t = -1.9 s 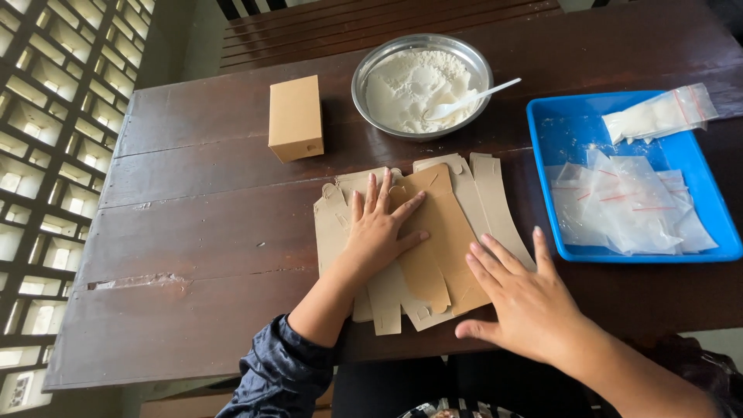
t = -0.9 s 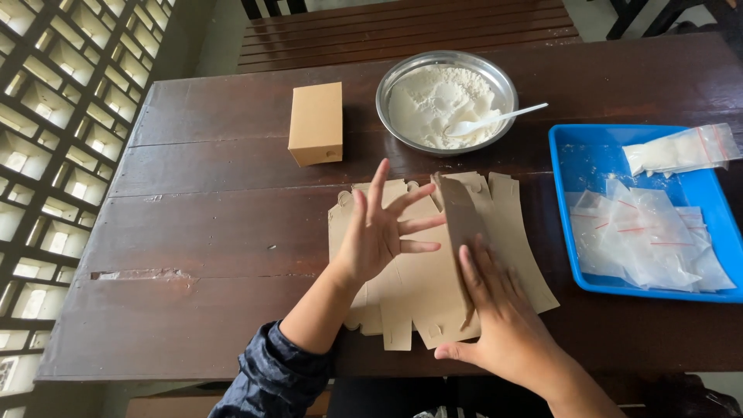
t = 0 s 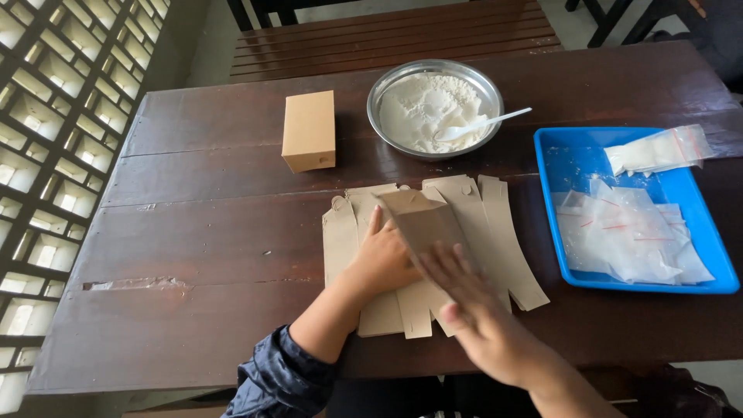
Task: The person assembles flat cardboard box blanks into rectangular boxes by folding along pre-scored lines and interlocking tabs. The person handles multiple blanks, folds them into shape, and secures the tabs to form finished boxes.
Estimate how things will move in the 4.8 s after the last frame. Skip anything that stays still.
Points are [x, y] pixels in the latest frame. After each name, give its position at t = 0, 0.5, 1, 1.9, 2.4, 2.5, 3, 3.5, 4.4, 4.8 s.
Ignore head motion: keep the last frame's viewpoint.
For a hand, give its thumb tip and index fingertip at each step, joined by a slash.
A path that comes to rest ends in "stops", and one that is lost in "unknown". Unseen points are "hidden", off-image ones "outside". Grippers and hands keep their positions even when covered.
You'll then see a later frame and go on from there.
brown cardboard box blank: [424, 250] [411, 259] [425, 264] [415, 255] [425, 255] [424, 253] [420, 256] [421, 260] [411, 253] [415, 251]
left hand: [429, 268]/[431, 222] [353, 180]/[367, 168] [418, 264]/[422, 220] [420, 323]/[423, 300] [426, 297]/[428, 245] [423, 299]/[427, 246] [421, 297]/[426, 245] [421, 299]/[428, 246] [368, 302]/[399, 240] [374, 242]/[372, 201]
right hand: [442, 309]/[422, 260] [399, 340]/[408, 276] [458, 322]/[450, 273] [438, 259]/[440, 216] [467, 330]/[474, 265] [467, 320]/[471, 261] [431, 255]/[440, 207] [460, 330]/[473, 267] [416, 321]/[447, 255] [381, 317]/[394, 262]

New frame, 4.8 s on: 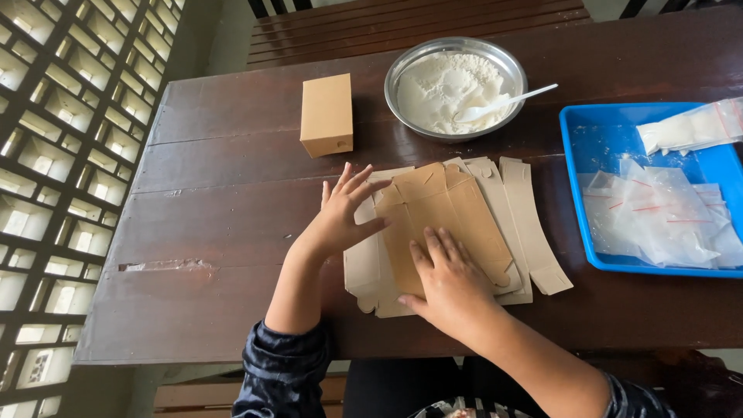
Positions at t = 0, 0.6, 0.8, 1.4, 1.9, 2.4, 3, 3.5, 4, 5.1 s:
brown cardboard box blank: [435, 235] [479, 204] [477, 206] [492, 218] [468, 231] [473, 233] [467, 232] [473, 232] [476, 231] [464, 233]
left hand: [393, 226]/[391, 185] [392, 190]/[385, 176] [382, 185]/[381, 178] [414, 218]/[398, 171] [368, 197]/[354, 163] [406, 227]/[417, 208] [404, 232]/[401, 193] [416, 323]/[414, 272] [414, 226]/[397, 187] [399, 228]/[395, 195]
right hand: [401, 300]/[414, 246] [574, 180]/[549, 170] [593, 194]/[576, 171] [587, 232]/[572, 215] [584, 240]/[579, 209] [556, 253]/[584, 205] [416, 342]/[409, 267] [420, 334]/[418, 265] [421, 334]/[418, 263] [421, 338]/[416, 271]

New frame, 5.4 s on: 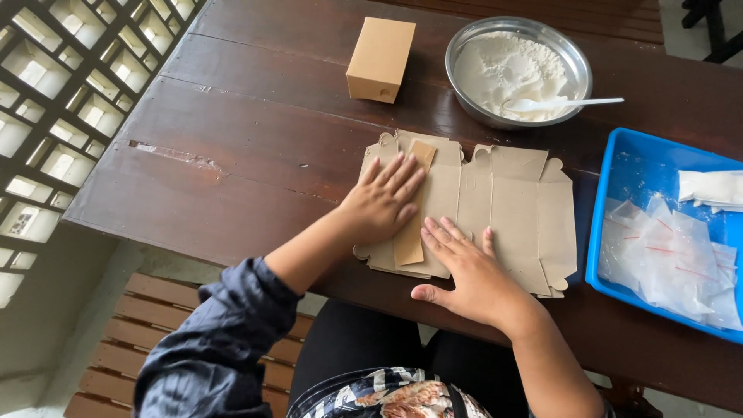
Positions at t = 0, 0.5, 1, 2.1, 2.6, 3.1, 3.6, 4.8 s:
brown cardboard box blank: [478, 214] [477, 211] [464, 209] [442, 207] [445, 211] [445, 212] [443, 213] [441, 218]
left hand: [416, 209]/[423, 172] [429, 214]/[412, 177] [388, 154]/[397, 126] [363, 149]/[361, 127] [476, 176]/[485, 139] [494, 171]/[500, 154] [491, 168]/[493, 163] [485, 168]/[490, 163]
right hand: [408, 294]/[420, 231] [453, 258]/[452, 251] [532, 213]/[523, 197] [519, 184]/[537, 166] [517, 189]/[543, 155] [533, 170]/[537, 162] [518, 168]/[507, 158] [517, 166]/[505, 163]

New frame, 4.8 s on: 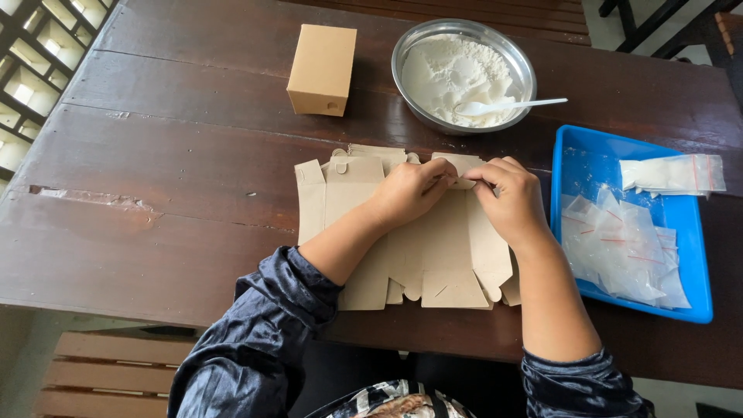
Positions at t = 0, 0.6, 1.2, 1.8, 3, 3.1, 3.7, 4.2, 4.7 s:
left hand: [445, 181]/[450, 176] [450, 192]/[451, 179] [445, 183]/[443, 178] [449, 178]/[455, 174] [450, 256]/[452, 253] [450, 253]/[448, 253] [452, 259]/[450, 258] [454, 237]/[459, 239] [457, 253]/[458, 254]
right hand: [476, 178]/[464, 176] [471, 175]/[470, 173] [474, 171]/[470, 167] [481, 189]/[475, 179] [494, 271]/[495, 268] [491, 268]/[496, 265] [474, 267]/[479, 265] [471, 257]/[480, 257] [470, 264]/[472, 244]

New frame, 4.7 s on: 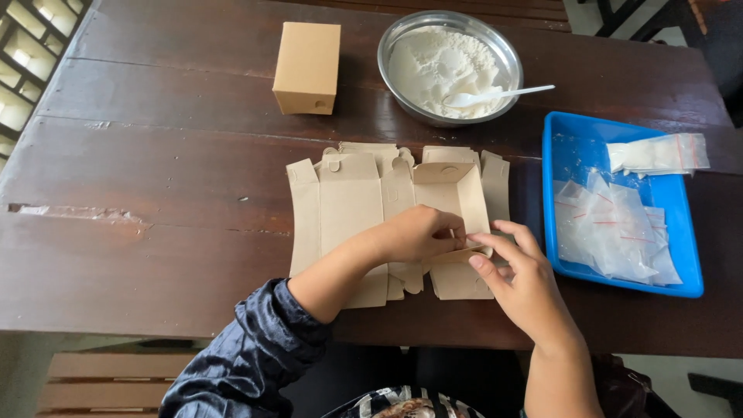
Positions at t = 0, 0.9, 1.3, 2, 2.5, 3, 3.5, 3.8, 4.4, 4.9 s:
brown cardboard box blank: [404, 223] [407, 222] [403, 221] [404, 227] [409, 226] [413, 231] stops
left hand: [458, 246]/[459, 246] [453, 253]/[485, 260] [461, 253]/[466, 258] [400, 189]/[399, 157] [397, 180]/[398, 169] [419, 184]/[415, 177] [411, 180]/[412, 175] [419, 186]/[418, 181] [422, 187]/[428, 182] [422, 186]/[436, 183]
right hand: [472, 255]/[473, 235] [484, 262]/[491, 229] [480, 264]/[484, 258] [452, 172]/[451, 151] [445, 163]/[442, 163] [445, 165]/[441, 167] [463, 168]/[457, 173] [453, 185]/[452, 185] stops

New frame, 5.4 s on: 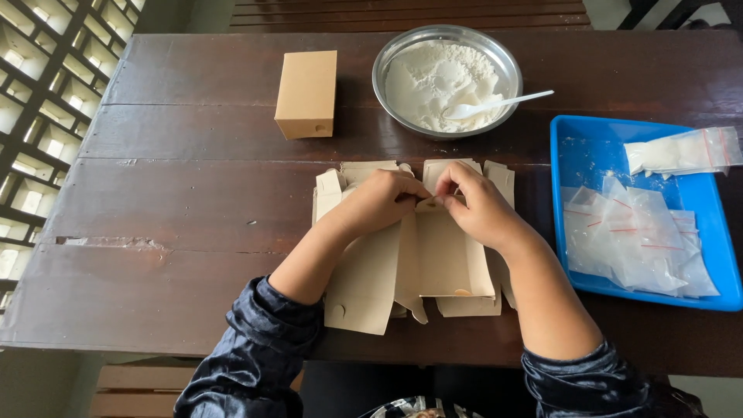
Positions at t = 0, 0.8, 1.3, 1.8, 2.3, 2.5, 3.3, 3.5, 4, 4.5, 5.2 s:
brown cardboard box blank: [409, 253] [409, 254] [412, 254] [411, 212] [410, 198] [412, 189] [433, 266] [445, 256] [444, 257] [446, 258] [450, 257]
left hand: [415, 203]/[428, 197] [424, 203]/[422, 193] [418, 193]/[423, 181] [370, 252]/[345, 258] [383, 256]/[374, 192] [384, 236]/[362, 163] [406, 218]/[422, 207] [421, 204]/[427, 200] [410, 218]/[415, 215] [415, 215]/[415, 207] [417, 219]/[420, 209]
right hand: [441, 200]/[442, 193] [440, 201]/[445, 203] [443, 204]/[436, 181] [481, 198]/[468, 175] [484, 195]/[476, 163] [482, 182]/[486, 167] [443, 204]/[435, 187] [448, 203]/[439, 198] [444, 201]/[432, 198] [448, 203]/[439, 207] [450, 206]/[438, 205]

